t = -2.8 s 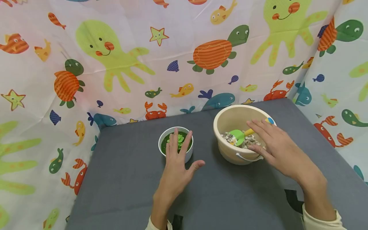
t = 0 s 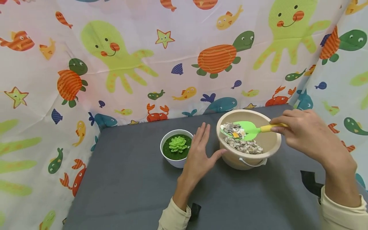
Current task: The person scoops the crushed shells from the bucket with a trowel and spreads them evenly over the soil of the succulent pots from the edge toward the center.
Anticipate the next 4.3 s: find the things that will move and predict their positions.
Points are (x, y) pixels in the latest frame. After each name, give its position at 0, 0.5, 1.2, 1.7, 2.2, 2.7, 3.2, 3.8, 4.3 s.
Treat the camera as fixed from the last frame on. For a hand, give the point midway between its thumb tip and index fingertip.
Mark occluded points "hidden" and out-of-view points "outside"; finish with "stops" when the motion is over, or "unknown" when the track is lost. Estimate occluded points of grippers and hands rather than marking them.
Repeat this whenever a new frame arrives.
green toy trowel with yellow handle: (258, 130) (237, 129) (210, 131) (201, 134) (186, 136) (176, 139) stops
left hand: (218, 137) (200, 136) (177, 138) (171, 143) (172, 145) (173, 146) (173, 148) (173, 144) (177, 146)
right hand: (271, 129) (249, 128) (220, 129) (210, 130) (194, 135) (183, 133) (181, 128) stops

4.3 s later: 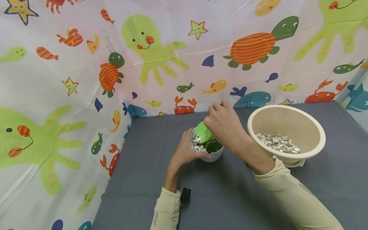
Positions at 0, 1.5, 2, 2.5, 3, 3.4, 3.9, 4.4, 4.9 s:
green toy trowel with yellow handle: (205, 130) (309, 115) (293, 129) (286, 135) (286, 135) (294, 132) (307, 131) (310, 131) (311, 130)
left hand: (204, 140) (208, 142) (258, 134) (265, 138) stops
right hand: (212, 121) (326, 117) (306, 131) (295, 133) (295, 132) (306, 130) (318, 130) (321, 129) (327, 127)

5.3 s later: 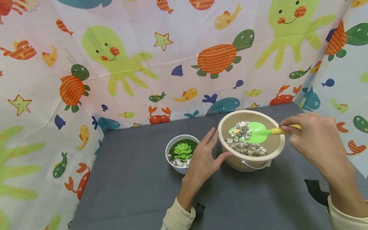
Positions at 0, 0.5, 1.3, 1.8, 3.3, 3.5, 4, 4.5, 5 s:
green toy trowel with yellow handle: (270, 132) (258, 134) (241, 134) (233, 137) (203, 143) (200, 145) (192, 147) (184, 147) (180, 145)
left hand: (225, 141) (217, 141) (204, 142) (198, 142) (176, 152) stops
right hand: (283, 128) (272, 129) (252, 129) (244, 132) (212, 138) (208, 139) (200, 144) (192, 140) (188, 139)

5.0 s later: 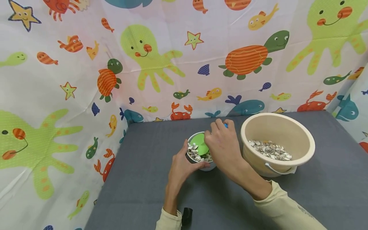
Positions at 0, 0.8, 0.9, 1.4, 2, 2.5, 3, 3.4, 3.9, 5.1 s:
green toy trowel with yellow handle: (204, 141) (202, 138) (203, 138) (221, 135) (296, 128) (283, 139) (281, 144) (275, 140) (278, 139) (295, 133)
left hand: (198, 150) (200, 154) (199, 155) (197, 150) (201, 154) (225, 139) (261, 145) (262, 146) (262, 147) (258, 145)
right hand: (211, 136) (213, 137) (213, 137) (234, 133) (310, 128) (295, 141) (289, 138) (281, 136) (285, 137) (307, 131)

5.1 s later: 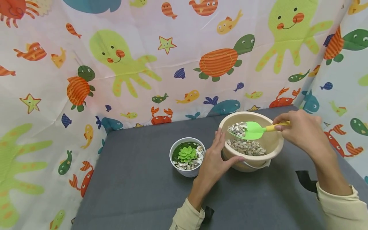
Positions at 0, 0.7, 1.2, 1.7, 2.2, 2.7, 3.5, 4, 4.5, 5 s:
green toy trowel with yellow handle: (265, 129) (260, 128) (236, 130) (216, 138) (204, 143) (191, 149) (182, 143) (196, 132) (237, 123) (269, 125)
left hand: (234, 144) (222, 144) (189, 146) (182, 154) (179, 153) (179, 153) (178, 153) (179, 155) (182, 162) (182, 154)
right hand: (275, 127) (270, 125) (246, 128) (225, 134) (212, 139) (200, 143) (192, 138) (206, 130) (250, 122) (281, 124)

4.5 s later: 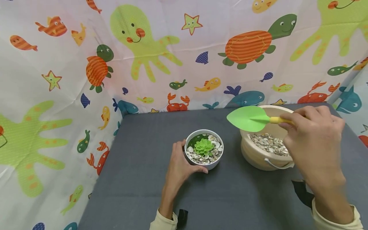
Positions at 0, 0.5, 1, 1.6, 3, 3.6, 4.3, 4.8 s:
green toy trowel with yellow handle: (269, 119) (305, 124) (313, 122) (276, 133) (299, 130) (305, 130) (292, 128) (279, 129)
left hand: (198, 154) (200, 147) (257, 141) (260, 142) (258, 142) (254, 138) (241, 134) (234, 134)
right hand: (284, 119) (321, 124) (297, 133) (282, 131) (312, 128) (324, 126) (310, 124) (296, 125)

